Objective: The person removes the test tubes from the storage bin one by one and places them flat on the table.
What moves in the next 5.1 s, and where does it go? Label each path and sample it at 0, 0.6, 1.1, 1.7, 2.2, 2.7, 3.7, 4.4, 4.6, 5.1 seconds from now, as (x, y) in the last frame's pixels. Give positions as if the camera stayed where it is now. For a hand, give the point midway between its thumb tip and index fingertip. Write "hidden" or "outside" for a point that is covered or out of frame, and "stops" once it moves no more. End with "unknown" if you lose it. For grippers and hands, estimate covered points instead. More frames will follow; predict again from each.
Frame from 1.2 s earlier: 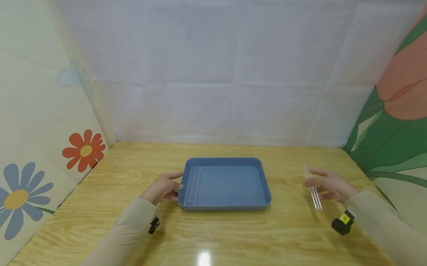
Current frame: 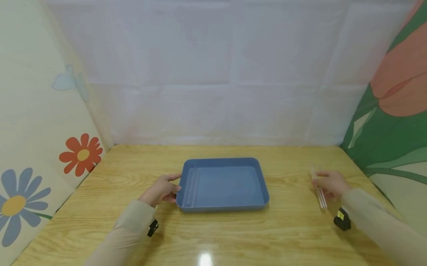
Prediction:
right hand: (308, 177) (307, 178) (305, 182) (307, 181) (308, 178) (310, 174) (294, 167) (281, 163) (277, 163) (266, 164)

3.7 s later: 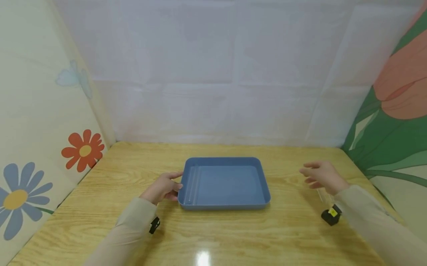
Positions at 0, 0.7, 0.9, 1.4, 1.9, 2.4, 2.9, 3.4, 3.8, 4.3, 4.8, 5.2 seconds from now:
right hand: (295, 167) (283, 163) (278, 163) (267, 164) (257, 165) (248, 166) (240, 168) (233, 169) (226, 168) (219, 171) (212, 173) (207, 174)

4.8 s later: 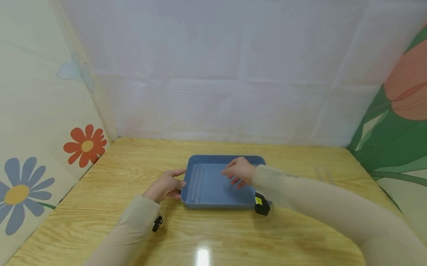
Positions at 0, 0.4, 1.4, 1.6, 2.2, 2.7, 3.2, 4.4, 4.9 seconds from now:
clear test tube: (200, 183) (200, 183) (200, 183) (200, 183) (200, 183) (200, 184) (206, 182) (226, 177) (235, 180)
right hand: (216, 171) (211, 172) (199, 174) (198, 173) (196, 179) (197, 179) (201, 181) (214, 166) (223, 166)

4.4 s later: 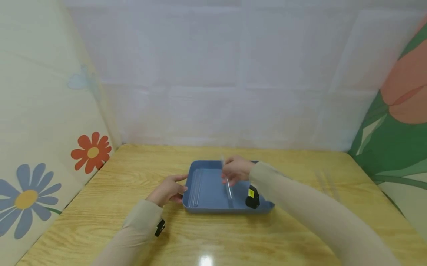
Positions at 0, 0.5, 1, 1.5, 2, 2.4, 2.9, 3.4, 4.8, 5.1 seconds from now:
clear test tube: (227, 180) (235, 184) (246, 184) (255, 185) (263, 185) (270, 184) (280, 183) (285, 183) (309, 181) (313, 183)
right hand: (215, 170) (224, 170) (235, 172) (243, 173) (252, 173) (258, 172) (267, 172) (273, 171) (299, 169) (303, 171)

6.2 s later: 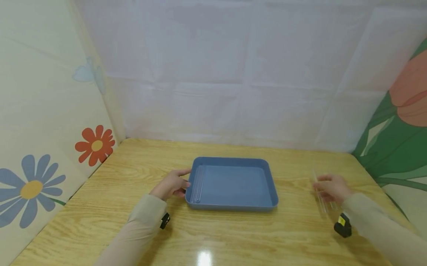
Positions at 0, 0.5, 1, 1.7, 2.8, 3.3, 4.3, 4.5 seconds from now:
right hand: (310, 181) (307, 181) (306, 181) (304, 185) (300, 170) (291, 168) (269, 166) (265, 166)

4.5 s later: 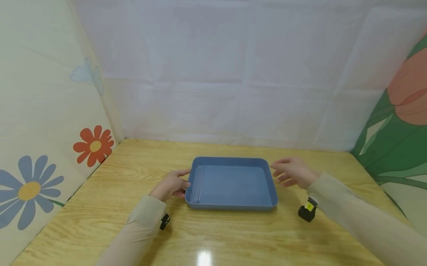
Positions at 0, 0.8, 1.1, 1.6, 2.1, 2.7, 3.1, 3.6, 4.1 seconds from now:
right hand: (264, 166) (245, 168) (238, 170) (229, 169) (219, 169) (209, 170) (203, 173) (200, 174) (197, 174)

